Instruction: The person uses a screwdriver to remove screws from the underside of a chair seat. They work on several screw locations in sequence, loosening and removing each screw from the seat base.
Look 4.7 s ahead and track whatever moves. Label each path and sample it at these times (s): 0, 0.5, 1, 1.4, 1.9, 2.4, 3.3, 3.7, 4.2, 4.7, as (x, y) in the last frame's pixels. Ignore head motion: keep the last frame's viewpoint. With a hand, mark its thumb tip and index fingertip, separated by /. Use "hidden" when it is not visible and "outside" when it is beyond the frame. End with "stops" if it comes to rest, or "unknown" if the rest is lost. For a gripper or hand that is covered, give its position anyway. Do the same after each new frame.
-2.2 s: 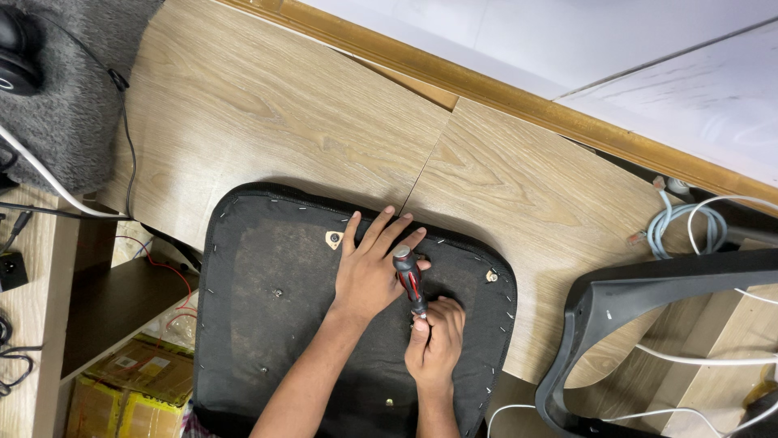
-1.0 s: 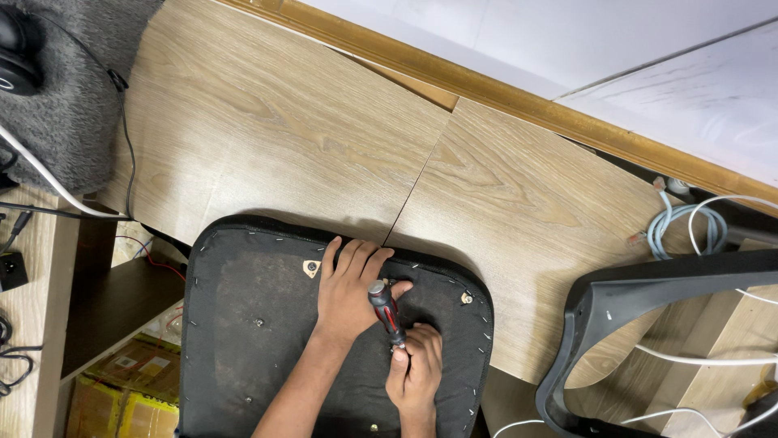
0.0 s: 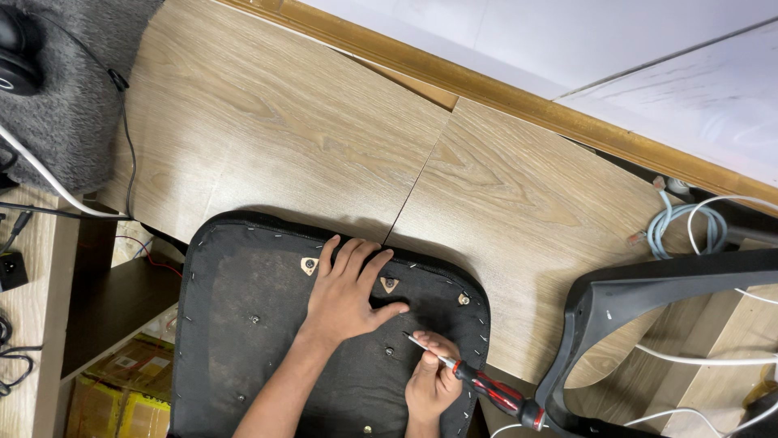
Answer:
red and black screwdriver: (484, 384) (448, 319) (410, 330) (397, 326) (388, 312) (401, 302) (372, 317) (347, 322) (341, 311) (334, 313)
left hand: (406, 304)/(384, 254) (395, 285)/(384, 251) (391, 285)/(388, 266) (385, 283)/(386, 272) stops
right hand: (427, 353)/(430, 344) (406, 296)/(405, 289) (386, 294)/(389, 284) (379, 290)/(380, 280) (377, 289)/(384, 273) (387, 283)/(382, 273) (385, 283)/(377, 272) (378, 286)/(377, 282) (376, 286)/(378, 282) (373, 287)/(372, 276)

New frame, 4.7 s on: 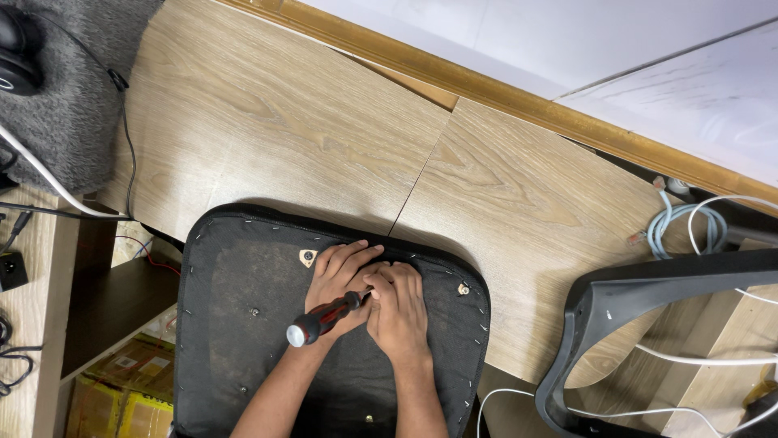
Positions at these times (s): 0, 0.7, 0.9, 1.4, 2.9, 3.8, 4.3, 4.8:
red and black screwdriver: (333, 313) (366, 257) (365, 259) (375, 241) (414, 232) stops
right hand: (373, 287)/(372, 276) (404, 286)/(406, 282) (404, 287)/(405, 284) (399, 290)/(403, 285) (397, 300)/(393, 295) (397, 307)/(393, 305) stops

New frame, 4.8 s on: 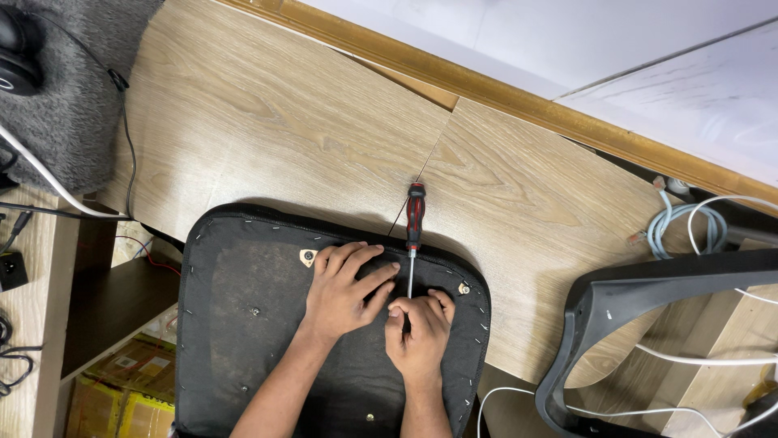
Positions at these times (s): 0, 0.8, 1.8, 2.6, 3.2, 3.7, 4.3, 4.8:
red and black screwdriver: (413, 234) (415, 231) (406, 307) (436, 316) (454, 346) (456, 301) (415, 299) (420, 312)
left hand: (395, 287)/(389, 271) (402, 280)/(385, 273) (395, 281)/(387, 272) (397, 286)/(387, 270) (387, 280)/(385, 270) (395, 273)/(385, 259) stops
right hand: (398, 307)/(394, 306) (403, 312)/(397, 313) (422, 396)/(421, 404) (425, 327)/(426, 328) (439, 353)/(437, 314) (437, 303)/(442, 266) (390, 278)/(387, 268) (391, 277)/(394, 268)

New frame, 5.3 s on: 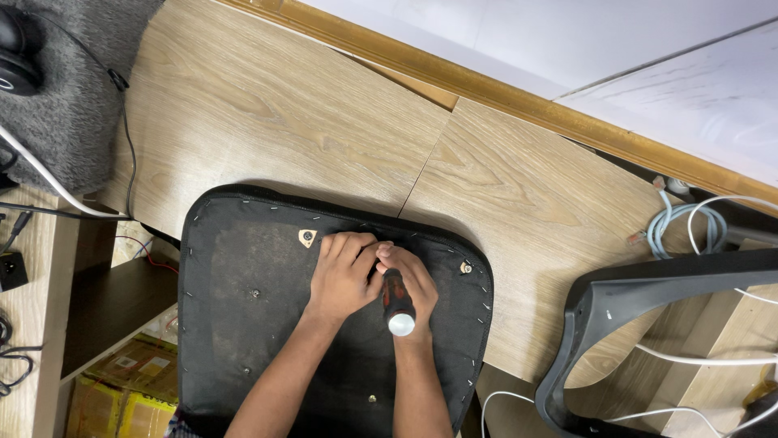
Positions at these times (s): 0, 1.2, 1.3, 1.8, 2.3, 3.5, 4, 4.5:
red and black screwdriver: (395, 296) (373, 289) (386, 286) (381, 286) (357, 294) (430, 395) (410, 388) (402, 377)
left hand: (388, 260)/(387, 244) (381, 265)/(380, 247) (384, 266)/(381, 247) (383, 284)/(382, 252) (378, 326)/(369, 288) (369, 356)/(369, 330) (391, 338)/(390, 320) (391, 329)/(386, 325)
right hand: (377, 266)/(380, 255) (388, 261)/(380, 253) (377, 267)/(380, 256) (377, 264)/(381, 255) (381, 283)/(374, 278) (396, 356)/(399, 348) (386, 347)/(389, 336) (386, 337)/(389, 327)

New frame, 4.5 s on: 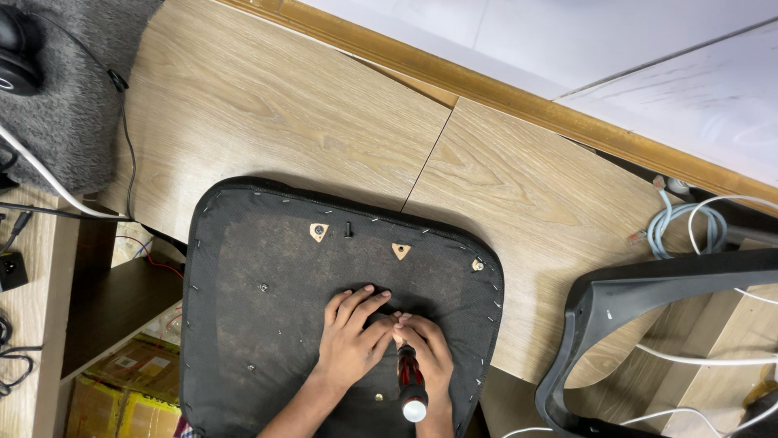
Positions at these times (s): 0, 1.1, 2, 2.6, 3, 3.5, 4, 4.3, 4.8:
red and black screwdriver: (410, 375) (400, 387) (370, 386) (394, 400) (395, 380) (405, 382) (405, 379) (411, 383) (411, 382)
right hand: (394, 334)/(397, 325) (390, 335)/(399, 330) (382, 342)/(388, 337) (358, 401)/(383, 388) (373, 344)/(397, 325) (393, 337)/(396, 329) (392, 336)/(394, 328) (394, 339)/(398, 332) (396, 341)/(398, 336)

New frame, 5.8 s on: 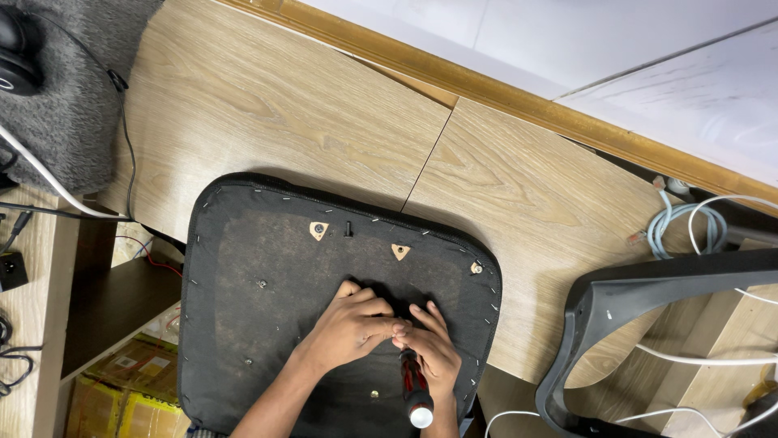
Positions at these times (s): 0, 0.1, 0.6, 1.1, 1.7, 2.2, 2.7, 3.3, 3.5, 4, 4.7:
red and black screwdriver: (413, 378) (413, 381) (408, 395) (415, 392) (410, 391) (399, 382) (411, 378) (401, 383) (396, 393) (400, 387) (387, 359)
right hand: (396, 341)/(399, 334) (393, 339)/(396, 332) (374, 406)/(391, 391) (386, 403)/(404, 400) (396, 421)/(395, 399) (374, 392)/(384, 380) (394, 391)/(409, 379) (380, 397)/(389, 387) (360, 419)/(371, 412) (371, 362)/(385, 355) (393, 329)/(403, 324)

